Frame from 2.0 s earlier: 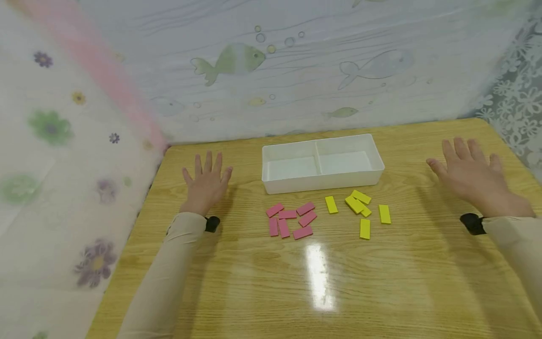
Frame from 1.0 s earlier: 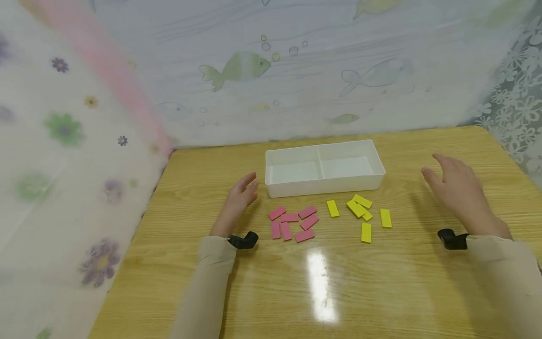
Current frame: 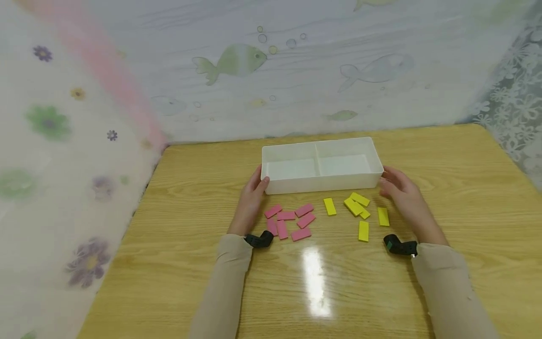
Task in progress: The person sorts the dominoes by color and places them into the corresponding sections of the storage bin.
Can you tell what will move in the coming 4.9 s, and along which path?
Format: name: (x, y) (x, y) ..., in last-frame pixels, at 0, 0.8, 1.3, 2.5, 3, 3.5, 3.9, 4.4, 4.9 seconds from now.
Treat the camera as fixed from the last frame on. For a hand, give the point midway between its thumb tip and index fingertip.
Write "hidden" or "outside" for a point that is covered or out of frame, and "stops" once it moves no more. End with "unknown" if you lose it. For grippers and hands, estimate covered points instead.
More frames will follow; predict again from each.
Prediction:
yellow domino: (352, 206) (352, 206) (352, 206) (348, 209) (353, 211) (350, 206) (346, 199) (353, 181) (354, 173)
right hand: (379, 172) (378, 175) (378, 183) (344, 209) (348, 209) (347, 206) (341, 195) (347, 176) (352, 168)

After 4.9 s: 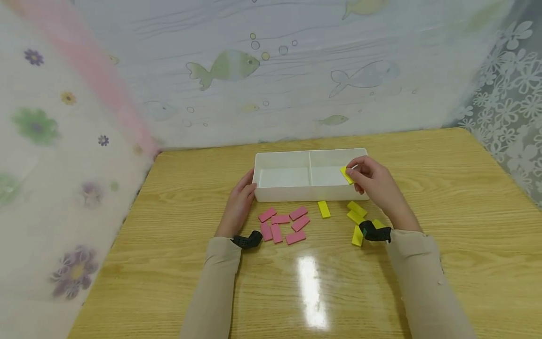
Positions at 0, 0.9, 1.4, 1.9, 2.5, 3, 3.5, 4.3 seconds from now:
yellow domino: (347, 175) (338, 161) (333, 162) (326, 168) (326, 169) (325, 169) (325, 170) (326, 174)
right hand: (344, 170) (333, 160) (328, 166) (323, 173) stops

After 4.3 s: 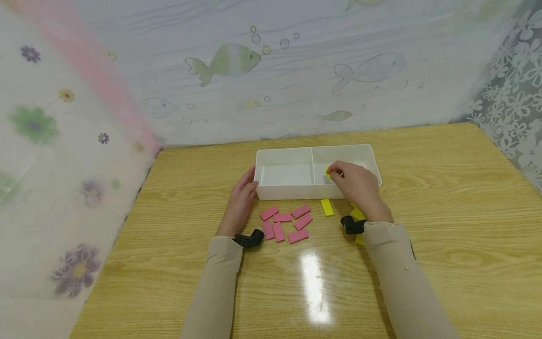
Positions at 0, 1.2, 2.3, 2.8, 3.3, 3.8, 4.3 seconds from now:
right hand: (327, 174) (327, 167) (343, 175) (342, 191) (359, 195) (370, 210) (372, 219)

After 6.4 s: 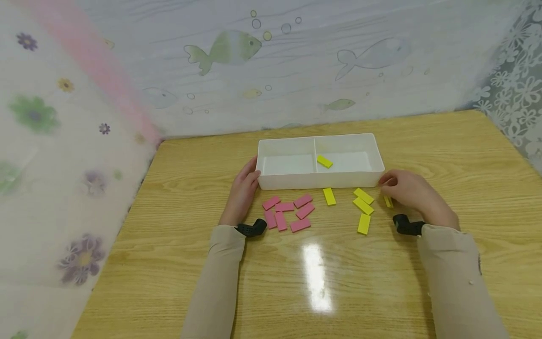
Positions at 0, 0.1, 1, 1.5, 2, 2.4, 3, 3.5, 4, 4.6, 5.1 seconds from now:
yellow domino: (388, 201) (386, 199) (380, 193) (383, 192) (379, 188) (381, 185) (383, 180) (383, 180) (385, 176) (393, 160) (397, 153)
right hand: (377, 187) (377, 185) (377, 182) (378, 179) (379, 177) (380, 173) (382, 169) (378, 173) (381, 169) (385, 157) (390, 149)

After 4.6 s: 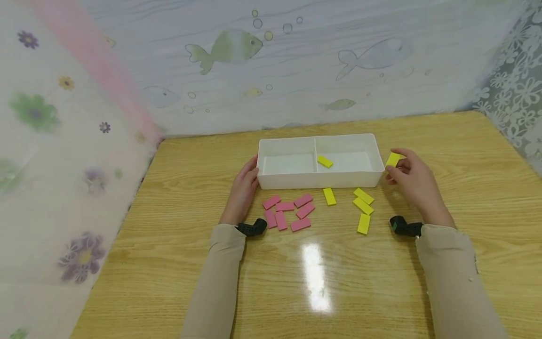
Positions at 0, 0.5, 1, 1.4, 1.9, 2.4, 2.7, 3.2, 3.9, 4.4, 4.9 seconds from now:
yellow domino: (393, 160) (397, 153) (391, 150) (386, 148) (377, 153) (379, 144) (372, 140) (365, 138) (351, 136) (349, 139) (343, 147)
right hand: (385, 157) (390, 149) (388, 145) (386, 143) (377, 151) (373, 148) (367, 143) (359, 139) (346, 140) (345, 141) (340, 151)

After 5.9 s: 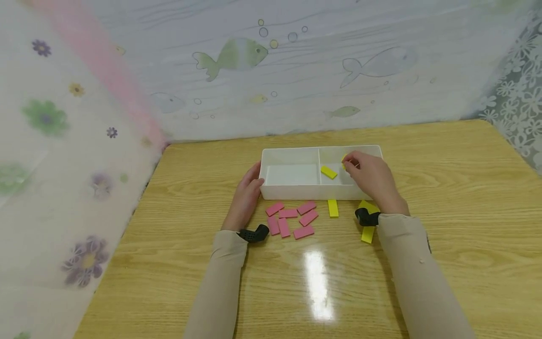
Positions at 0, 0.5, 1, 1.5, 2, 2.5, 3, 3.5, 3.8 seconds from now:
yellow domino: (345, 161) (344, 170) (344, 168) (343, 169) (340, 169) stops

